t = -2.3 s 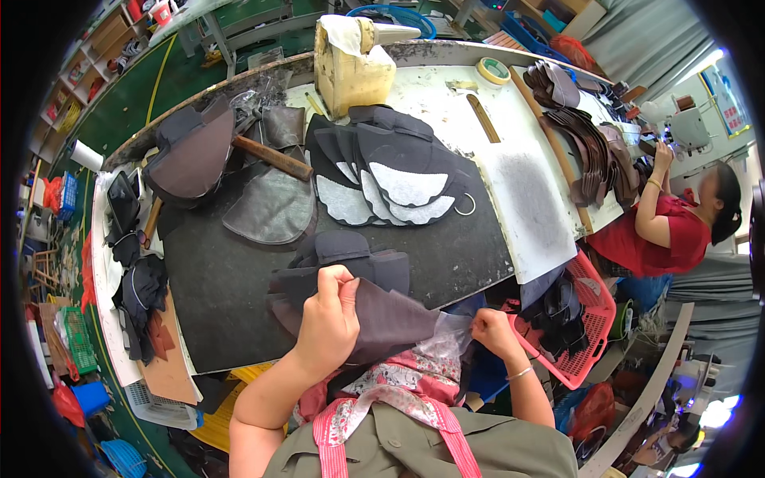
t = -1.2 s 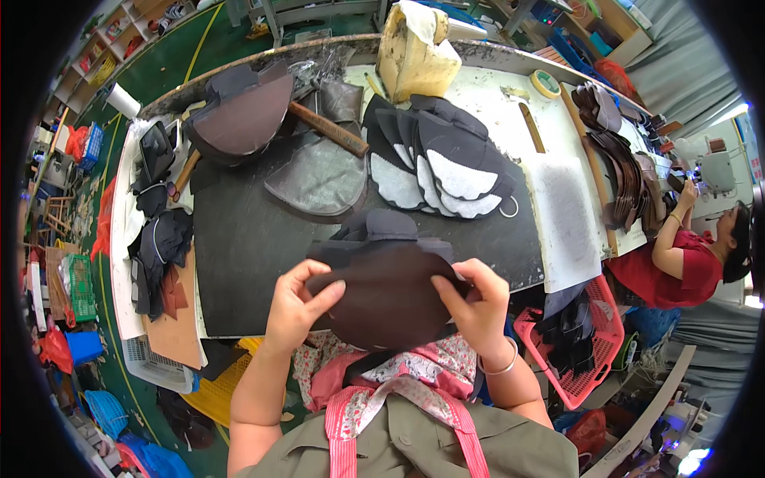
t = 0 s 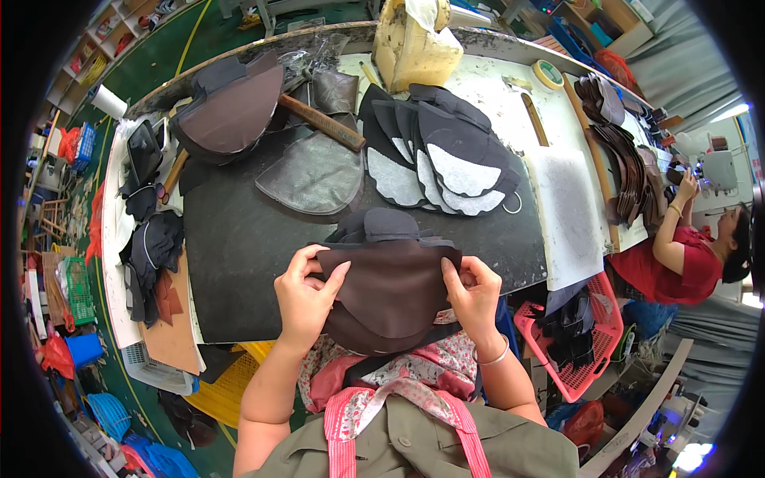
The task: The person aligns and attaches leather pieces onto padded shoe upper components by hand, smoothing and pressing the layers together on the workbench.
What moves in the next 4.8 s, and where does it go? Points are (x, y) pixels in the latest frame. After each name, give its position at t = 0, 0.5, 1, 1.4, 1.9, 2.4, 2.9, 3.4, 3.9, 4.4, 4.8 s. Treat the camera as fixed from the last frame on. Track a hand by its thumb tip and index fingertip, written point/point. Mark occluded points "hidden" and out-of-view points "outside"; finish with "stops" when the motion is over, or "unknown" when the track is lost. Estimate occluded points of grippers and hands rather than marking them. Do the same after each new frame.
brown semicircular leather piece: (313, 176) (313, 176) (313, 176) (313, 176) (303, 170) (354, 228) (529, 338) (451, 310) (460, 329) (453, 327) (447, 310)
black shoe upper with white patch: (460, 149) (460, 149) (460, 149) (463, 147) (443, 197) (407, 281) stops
left hand: (344, 266)/(328, 248) (342, 272)/(321, 255) (376, 324)/(370, 280) (349, 268)/(337, 247) (313, 179)/(305, 178) (303, 214)/(320, 210) (391, 353)/(391, 330) (449, 315)/(441, 297) (449, 323)/(449, 316) (457, 337)/(451, 312) (439, 288)/(442, 284)
right hand: (443, 264)/(448, 267) (451, 262)/(460, 260) (414, 310)/(429, 248) (456, 193)/(467, 172) (452, 276)/(448, 257) (392, 285)/(383, 267) (562, 312)/(559, 306) (452, 293)/(451, 293) (477, 314)/(474, 318) (457, 306)/(459, 317) (443, 299)/(449, 303)

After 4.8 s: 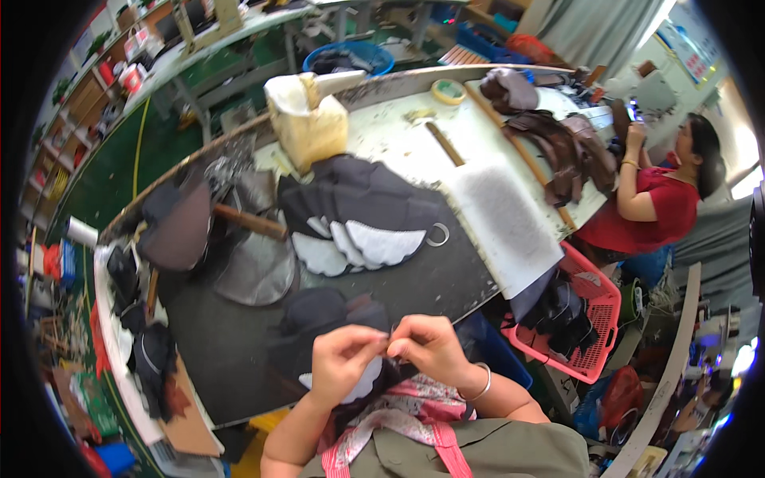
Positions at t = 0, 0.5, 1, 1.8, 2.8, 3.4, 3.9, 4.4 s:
brown semicircular leather piece: (387, 358) (357, 347) (379, 359) (354, 383) (309, 386) (307, 384) (313, 384) (313, 364)
clear plastic backing film: hidden (397, 382) (448, 366) hidden hidden hidden hidden hidden
left hand: (376, 341)/(378, 338) (341, 311)/(332, 307) (343, 328)/(334, 323) (362, 413)/(354, 378) (286, 366)/(286, 361) (287, 363)/(288, 358) (295, 357)/(286, 353) (293, 354)/(287, 352)
right hand: (384, 350)/(391, 351) (425, 405)/(440, 401) (477, 354)/(479, 351) (387, 367)/(370, 362) (382, 338)/(381, 333) (377, 336)/(377, 331) (376, 331)/(384, 331) (377, 319)/(388, 319)

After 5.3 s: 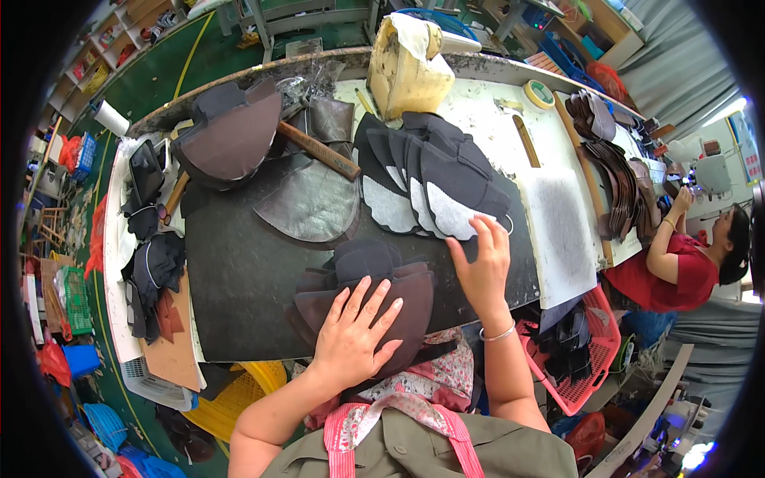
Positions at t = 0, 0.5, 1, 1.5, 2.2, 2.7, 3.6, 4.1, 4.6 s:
brown semicircular leather piece: (308, 203) (311, 199) (305, 190) (356, 256) (414, 315) (449, 322) (442, 324) (400, 339) (399, 352)
black shoe upper with white patch: (461, 191) (466, 188) (379, 300) (369, 281) stops
left hand: (396, 343)/(398, 304) (319, 225)/(307, 205) (284, 176)/(289, 172) (312, 253)/(326, 235) (412, 332)/(406, 317) (428, 324)/(430, 317) (382, 294)/(383, 294) (355, 298)/(343, 292) (388, 318)/(382, 314)
right hand: (456, 240)/(473, 219) (462, 228)/(462, 218) (381, 368)/(385, 356) (400, 297)/(386, 288) (417, 307)/(408, 297) (456, 313)/(448, 323) (374, 373)/(403, 369) (505, 338)/(513, 347) (484, 348)/(491, 331)

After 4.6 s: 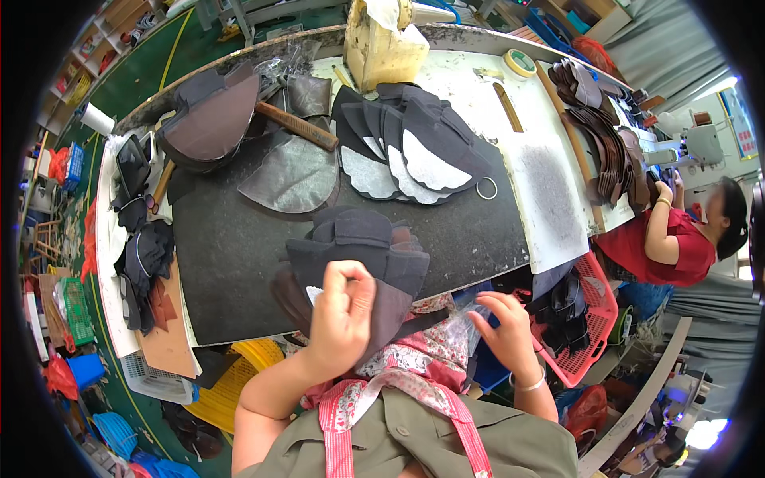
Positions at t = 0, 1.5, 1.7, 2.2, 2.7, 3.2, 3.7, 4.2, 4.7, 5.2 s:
brown semicircular leather piece: (382, 317) (346, 332) (349, 328) (347, 315) (345, 301) (354, 295) (357, 286) (357, 286) (357, 286) hidden
brown semicircular leather piece: (290, 177) (290, 177) (290, 177) (290, 177) (290, 177) (290, 177) (290, 177) (293, 175) (281, 171) (341, 215)
black shoe upper with white patch: (435, 142) (435, 142) (435, 142) (435, 142) (435, 142) (435, 142) (435, 142) (443, 145) (374, 224) (385, 268)
left hand: (369, 281)/(364, 278) (311, 311)/(307, 308) (316, 307)/(312, 313) (320, 303)/(310, 318) (306, 289)/(299, 294) (305, 284)/(294, 290) (379, 320)/(375, 281) (309, 189)/(295, 174) (260, 161)/(260, 172) (303, 215)/(317, 204)
right hand: (476, 316)/(482, 298) (404, 295)/(409, 292) (404, 292)/(409, 288) (402, 288)/(408, 282) (417, 272)/(426, 275) (413, 268)/(427, 273) (442, 217)/(455, 210) (431, 193)/(440, 168) (408, 297)/(398, 280) (389, 273)/(383, 270)

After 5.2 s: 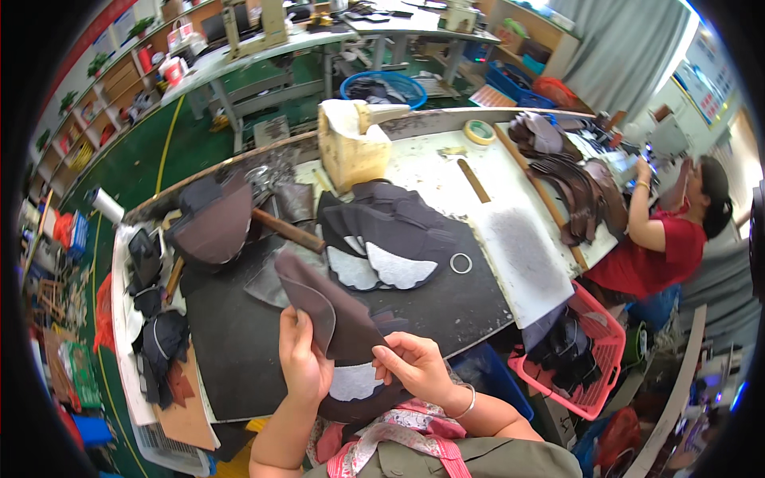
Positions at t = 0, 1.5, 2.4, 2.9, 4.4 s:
brown semicircular leather piece: (330, 311) (399, 390) (404, 353) (401, 371) (396, 355)
clear plastic backing film: hidden hidden hidden (409, 370) (406, 396)
left hand: (300, 313)/(310, 303) (385, 370)/(381, 363) (372, 329)/(376, 325) (382, 358)/(389, 354) (362, 324)/(360, 313)
right hand: (377, 353)/(372, 351) (381, 366)/(388, 363) (402, 382)/(418, 385) (413, 380)/(416, 376) (434, 452)/(432, 448)

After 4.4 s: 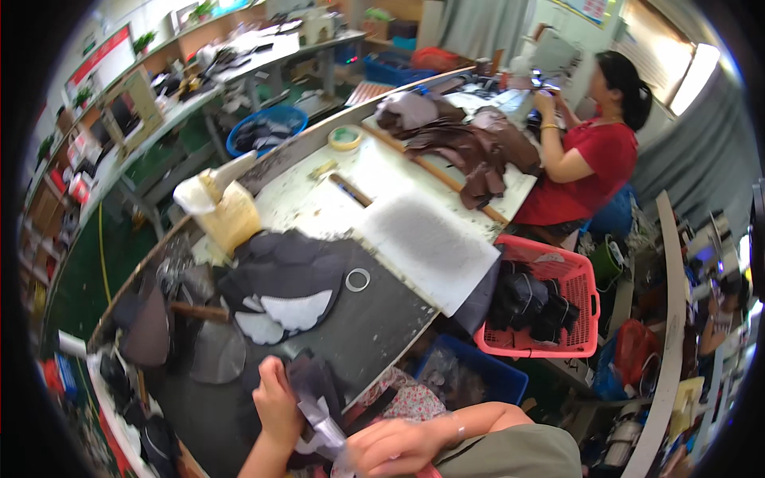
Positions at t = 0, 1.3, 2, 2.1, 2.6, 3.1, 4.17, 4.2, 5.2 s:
brown semicircular leather piece: (311, 392) (321, 408) (296, 417) (300, 417) (300, 415) (301, 413) (307, 407) (307, 407) hidden
brown semicircular leather piece: (215, 353) (215, 353) (215, 353) (215, 353) (215, 353) (215, 353) (215, 353) (215, 353) (228, 338)
black shoe upper with white patch: (294, 290) (294, 290) (294, 290) (294, 290) (294, 290) (294, 290) (294, 290) (294, 290) (276, 400)
left hand: (284, 370)/(276, 361) (315, 437)/(302, 427) (258, 415)/(260, 414) (260, 417)/(262, 417) (265, 414)/(261, 413) (265, 413)/(261, 413) (318, 433)/(300, 407) (318, 434)/(300, 407) (223, 342)/(221, 344)
right hand: (372, 475)/(370, 472) (325, 401)/(318, 393) (319, 381)/(324, 376) (327, 379)/(328, 376) (319, 378)/(324, 372) (326, 367)/(335, 366) (338, 418)/(324, 373) (336, 400)/(328, 357) (337, 447)/(323, 433)

